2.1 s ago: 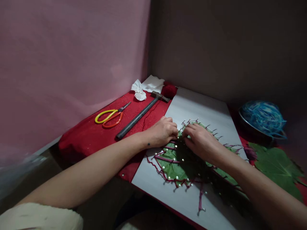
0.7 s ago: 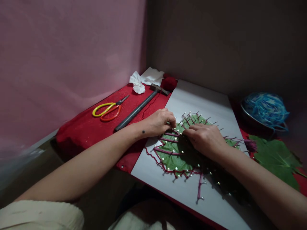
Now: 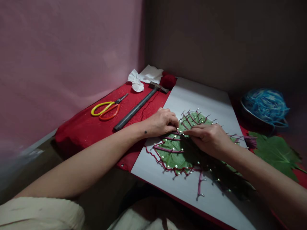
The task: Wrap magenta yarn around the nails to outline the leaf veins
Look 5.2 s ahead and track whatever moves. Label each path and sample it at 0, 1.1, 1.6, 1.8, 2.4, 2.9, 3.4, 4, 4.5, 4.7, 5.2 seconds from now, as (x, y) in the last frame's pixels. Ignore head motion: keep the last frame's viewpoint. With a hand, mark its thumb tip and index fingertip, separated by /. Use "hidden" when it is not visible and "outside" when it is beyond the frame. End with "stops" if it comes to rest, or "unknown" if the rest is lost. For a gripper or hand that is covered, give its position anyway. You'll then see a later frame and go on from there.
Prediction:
magenta yarn strand: (182, 132) (183, 136) (183, 140) (182, 138) (186, 142) (188, 141) (186, 132) (187, 139) (188, 142) (189, 142) (200, 150)
left hand: (175, 129)/(177, 130) (176, 128)/(178, 132) (176, 128)/(181, 130) (174, 125)/(179, 131) (174, 125)/(180, 126) (178, 129)/(179, 130) (181, 132)/(181, 133) (179, 129)/(185, 129) (181, 139)/(187, 143) (183, 143)/(186, 144) (184, 144)/(186, 143)
right hand: (193, 134)/(184, 136) (193, 145)/(188, 145) (193, 148)/(187, 148) (193, 149)/(187, 149) (196, 149)/(188, 148) (195, 142)/(190, 146) (190, 132)/(190, 136) (196, 142)/(188, 144) (198, 143)/(190, 145) (203, 145)/(190, 147) (212, 153)/(202, 155)

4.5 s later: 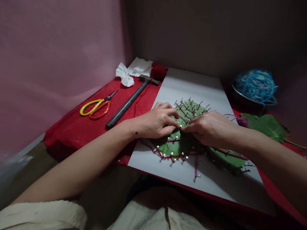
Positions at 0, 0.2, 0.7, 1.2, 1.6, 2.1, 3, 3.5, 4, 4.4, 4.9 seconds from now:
magenta yarn strand: (182, 130) (183, 130) (194, 136) (185, 134) (191, 136) (192, 137) (201, 143) (204, 142) (200, 143) (201, 141) (201, 137)
left hand: (174, 128)/(181, 131) (176, 131)/(180, 132) (177, 132)/(180, 131) (177, 131)/(181, 131) (177, 132)/(181, 131) (189, 140)/(192, 139) (193, 147)/(191, 141) (194, 147)/(191, 141) (193, 146)/(192, 139) (198, 151)/(201, 145) (198, 152)/(199, 146)
right hand: (192, 129)/(185, 133) (196, 131)/(185, 135) (205, 137)/(197, 140) (192, 134)/(190, 139) (198, 134)/(193, 138) (205, 144)/(195, 145) (210, 145)/(204, 148) (210, 139)/(210, 145) (210, 143)/(200, 145) (211, 142)/(202, 146) (207, 134)/(202, 138)

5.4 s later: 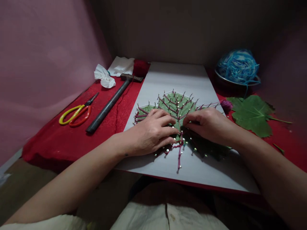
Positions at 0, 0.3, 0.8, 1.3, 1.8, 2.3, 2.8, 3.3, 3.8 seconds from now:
magenta yarn strand: (183, 127) (183, 126) (181, 125) (183, 126) (185, 126) (185, 126) (185, 120) (179, 114) (178, 120)
right hand: (188, 124)/(184, 127) (187, 124)/(183, 127) (188, 125)/(183, 128) (190, 125)/(184, 128) (191, 123)/(188, 128) (190, 123)/(188, 127) (188, 116)/(187, 119) (183, 108)/(183, 111) (181, 118)/(180, 121)

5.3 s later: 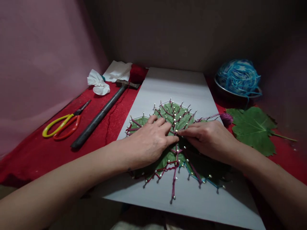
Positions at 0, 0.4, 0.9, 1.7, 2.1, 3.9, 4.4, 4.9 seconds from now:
magenta yarn strand: (178, 134) (183, 126) (181, 118) (177, 122) (190, 119) hidden (184, 143) (187, 133)
right hand: (187, 134)/(178, 136) (188, 125)/(185, 129) (184, 116)/(182, 121) (184, 117)/(182, 124) (194, 117)/(192, 120) unknown

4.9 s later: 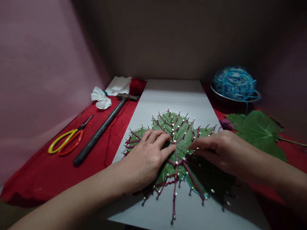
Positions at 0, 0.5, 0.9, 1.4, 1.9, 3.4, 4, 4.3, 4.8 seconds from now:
magenta yarn strand: (186, 142) (188, 132) (183, 130) (185, 137) (184, 138) (189, 121) (190, 126) stops
left hand: (163, 155)/(177, 146) (164, 156)/(178, 147) (164, 156)/(178, 148) (164, 156)/(178, 147) (160, 154)/(180, 141) (184, 148)/(181, 144) (184, 149)/(183, 143) (180, 137)/(187, 134) (176, 128)/(191, 129)

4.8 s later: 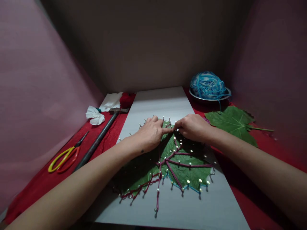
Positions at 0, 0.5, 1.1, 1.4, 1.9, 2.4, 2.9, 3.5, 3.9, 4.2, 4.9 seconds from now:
magenta yarn strand: (175, 129) (175, 126) (179, 121) (172, 122) (177, 123) (177, 124) (178, 124) (192, 115) (197, 109) (201, 106) (180, 125)
left hand: (160, 133)/(174, 132) (162, 134)/(175, 133) (161, 135)/(175, 133) (161, 135)/(174, 132) (162, 133)/(175, 132) (175, 130)/(175, 125) (177, 131)/(177, 127) stops
right hand: (182, 129)/(174, 130) (181, 127)/(175, 126) (181, 118)/(181, 119) (174, 121)/(174, 122) (183, 123)/(177, 124) (183, 124)/(178, 125) (183, 124)/(178, 125) (208, 109)/(203, 109) (217, 91)/(214, 90) (232, 86)/(226, 82) (182, 125)/(182, 124)

